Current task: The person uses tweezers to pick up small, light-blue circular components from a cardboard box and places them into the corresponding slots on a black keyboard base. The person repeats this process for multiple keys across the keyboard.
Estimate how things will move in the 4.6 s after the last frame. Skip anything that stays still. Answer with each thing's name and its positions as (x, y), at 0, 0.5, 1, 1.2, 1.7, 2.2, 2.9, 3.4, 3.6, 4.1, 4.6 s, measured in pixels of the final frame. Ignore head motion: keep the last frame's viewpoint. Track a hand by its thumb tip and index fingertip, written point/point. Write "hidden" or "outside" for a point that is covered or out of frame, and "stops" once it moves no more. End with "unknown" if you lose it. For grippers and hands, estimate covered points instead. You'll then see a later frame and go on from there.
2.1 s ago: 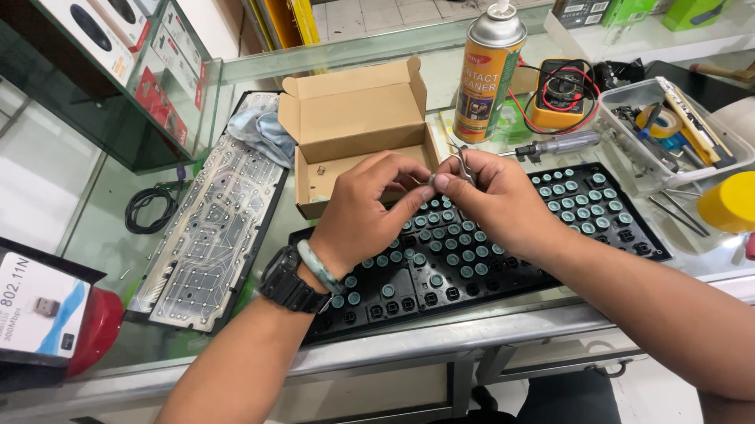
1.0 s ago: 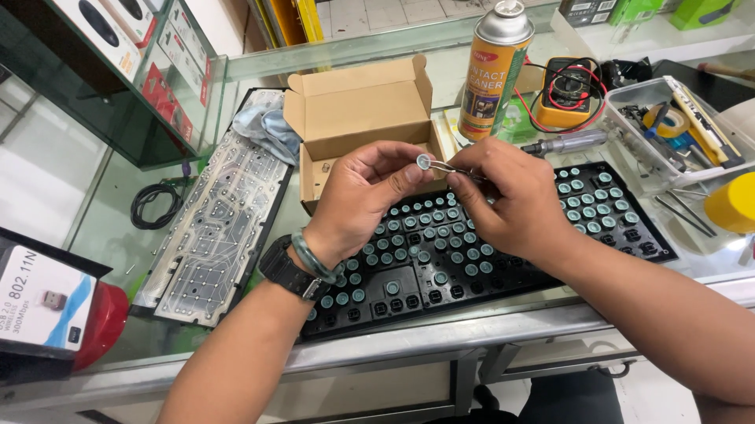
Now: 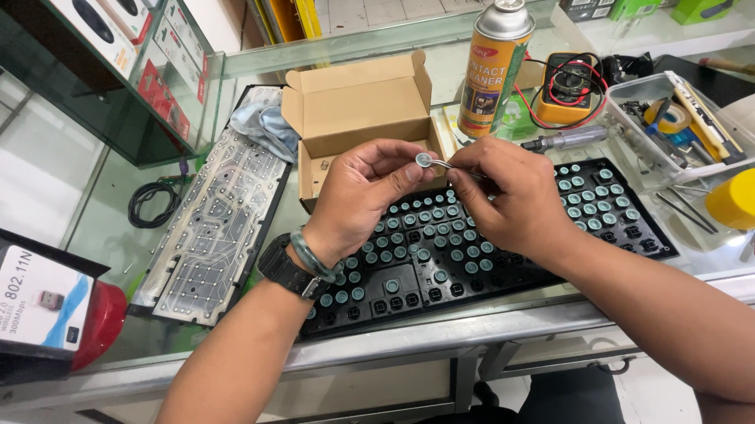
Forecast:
curved metal tweezers: (458, 168) (457, 168) (457, 170) (457, 170) (460, 169) (471, 163) (537, 267) (530, 265) (532, 263) (549, 195) (542, 168)
light-blue rubber dome: (423, 160) (422, 159) (425, 161) (425, 162) (425, 158) (433, 153) (518, 262) (503, 263) stops
left hand: (423, 164)/(423, 146) (421, 162)/(421, 146) (422, 163)/(424, 149) (425, 164)/(427, 149) (421, 164)/(425, 147) (391, 151)/(397, 133) (380, 164)/(380, 151) (369, 164)/(372, 149) (360, 158)/(366, 146) (347, 153)/(362, 147) (350, 155)/(350, 155)
right hand: (451, 166)/(445, 167) (454, 165)/(445, 163) (449, 168)/(443, 166) (449, 170)/(442, 169) (452, 165)/(444, 168) (464, 160)/(461, 163) (535, 267)/(528, 261) (535, 268)/(526, 263) (536, 267)/(530, 260) (539, 204)/(533, 198) (527, 180)/(523, 169)

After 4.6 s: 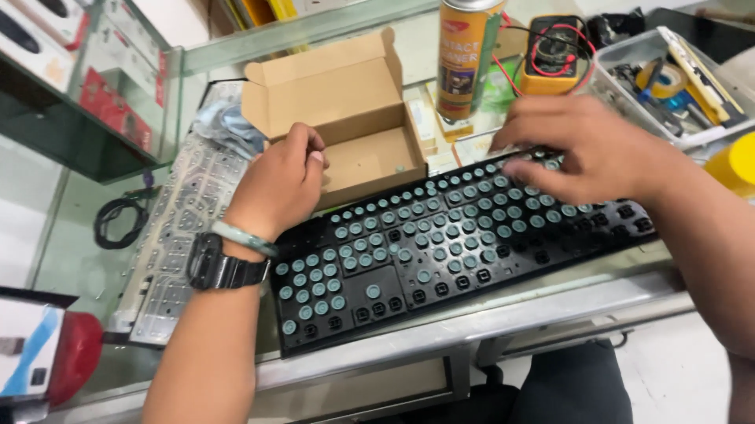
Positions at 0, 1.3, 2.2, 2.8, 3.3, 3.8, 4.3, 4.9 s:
curved metal tweezers: (521, 153) (503, 244) (500, 236) (505, 200) (504, 200) (506, 201) (506, 194) (497, 202)
left hand: (317, 152)/(318, 151) (356, 167)/(347, 174) (334, 159)/(338, 165) (393, 189)/(385, 169) (357, 173)/(313, 191) (349, 177)/(296, 192) (359, 177)/(304, 214) (331, 173)/(302, 193)
right hand: (505, 168)/(501, 155) (498, 270)/(488, 253) (497, 236)/(473, 242) (502, 201)/(465, 187) (505, 199)/(470, 187) (509, 197)/(473, 187) (503, 195)/(472, 183) (501, 205)/(470, 190)

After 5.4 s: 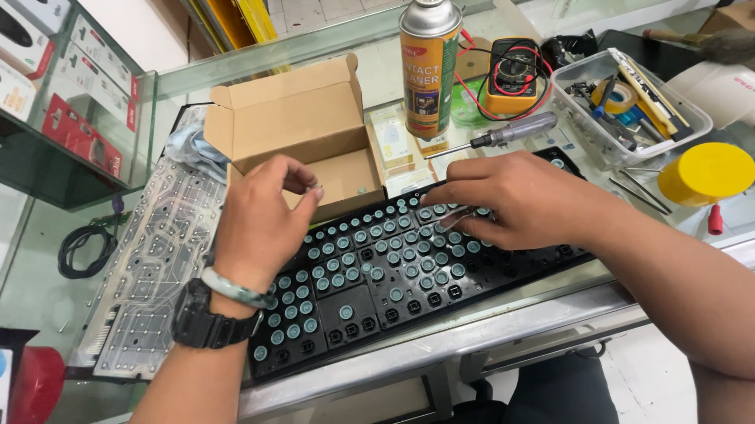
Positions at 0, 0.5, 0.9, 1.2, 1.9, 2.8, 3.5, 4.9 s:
curved metal tweezers: (458, 214) (455, 207) (464, 202) (395, 200) (420, 220) (425, 257) (431, 230) (432, 201)
light-blue rubber dome: (319, 187) (333, 180) (352, 192) (366, 203) (379, 229) hidden hidden (386, 209)
left hand: (316, 191)/(309, 188) (331, 183)/(320, 144) (352, 198)/(341, 150) (366, 212)/(356, 163) (382, 241)/(381, 212) (379, 224)/(379, 251) (375, 204)/(378, 232) (377, 205)/(386, 209)
right hand: (454, 222)/(425, 202) (456, 215)/(428, 195) (439, 204)/(434, 193) (381, 207)/(374, 201) (391, 222)/(391, 230) (389, 243)/(393, 246) (380, 233)/(385, 242) (392, 206)/(390, 211)

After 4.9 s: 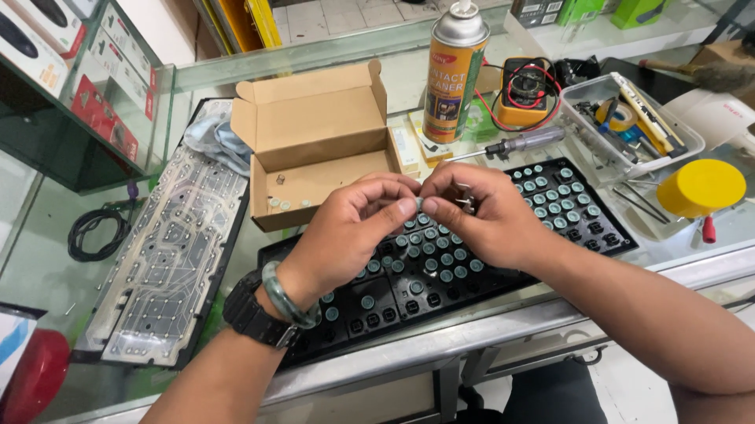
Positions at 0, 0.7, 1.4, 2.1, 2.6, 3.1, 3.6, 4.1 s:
curved metal tweezers: (464, 198) (466, 181) (442, 190) (439, 192) (440, 193) (440, 192) (438, 192) (519, 203)
light-blue rubber dome: (419, 204) (410, 199) (405, 187) (404, 184) (403, 185) (405, 185) (406, 185) (496, 209)
left hand: (412, 200)/(417, 205) (402, 195)/(408, 201) (397, 187)/(403, 186) (392, 181)/(401, 181) (392, 183)/(401, 181) (392, 184)/(401, 173) (393, 185)/(398, 168) (360, 170)/(361, 155)
right hand: (425, 201)/(423, 206) (434, 197)/(446, 168) (441, 192)/(441, 183) (430, 194)/(426, 187) (432, 193)/(426, 191) (434, 190)/(430, 191) (432, 193)/(430, 191) (491, 202)/(495, 207)

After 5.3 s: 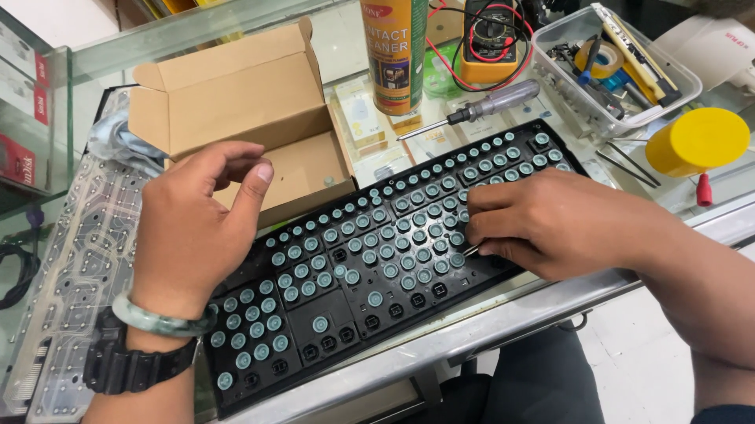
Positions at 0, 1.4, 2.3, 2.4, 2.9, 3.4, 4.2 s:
curved metal tweezers: (474, 250) (476, 246) (505, 192) (505, 178) (424, 139) (450, 170) (433, 187)
left hand: (263, 171)/(262, 154) (267, 170)/(269, 158) (270, 171)/(268, 161) (267, 167)/(268, 175) (310, 210)/(319, 157) (323, 201)/(326, 178) (335, 209)/(328, 195)
right hand: (480, 247)/(483, 246) (482, 246)/(483, 245) (497, 207)/(489, 194) (498, 193)/(488, 180) (417, 150)/(415, 133) (425, 177)/(416, 169) (415, 189)/(403, 183)

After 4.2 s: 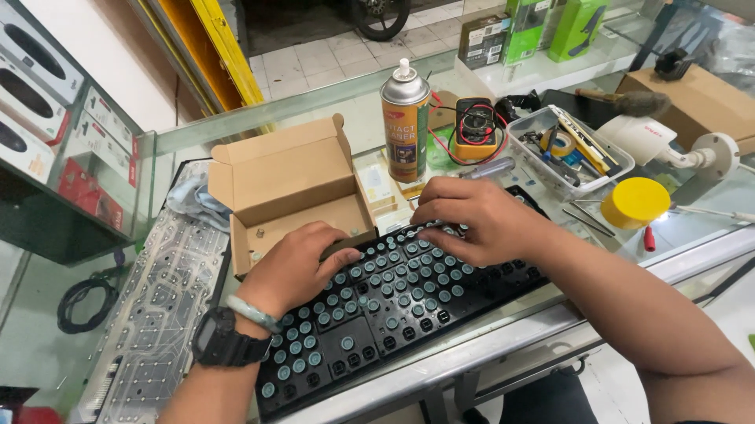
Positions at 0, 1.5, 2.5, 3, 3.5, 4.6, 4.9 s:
curved metal tweezers: (431, 227) (443, 234) (419, 270) (419, 252) (415, 246) (420, 259) (421, 255)
light-blue rubber dome: hidden hidden (396, 276) (399, 256) (394, 258) (399, 268) (398, 270)
left hand: (359, 248)/(352, 240) (347, 238)/(332, 241) (399, 284)/(389, 274) (406, 284)/(396, 246) (393, 266)/(375, 222) (391, 263)/(392, 245) (393, 268)/(388, 251)
right hand: (418, 229)/(410, 224) (423, 238)/(417, 232) (399, 282)/(408, 278) (403, 268)/(408, 269) (399, 258)/(401, 257) (403, 274)/(409, 270) (401, 274)/(410, 279)

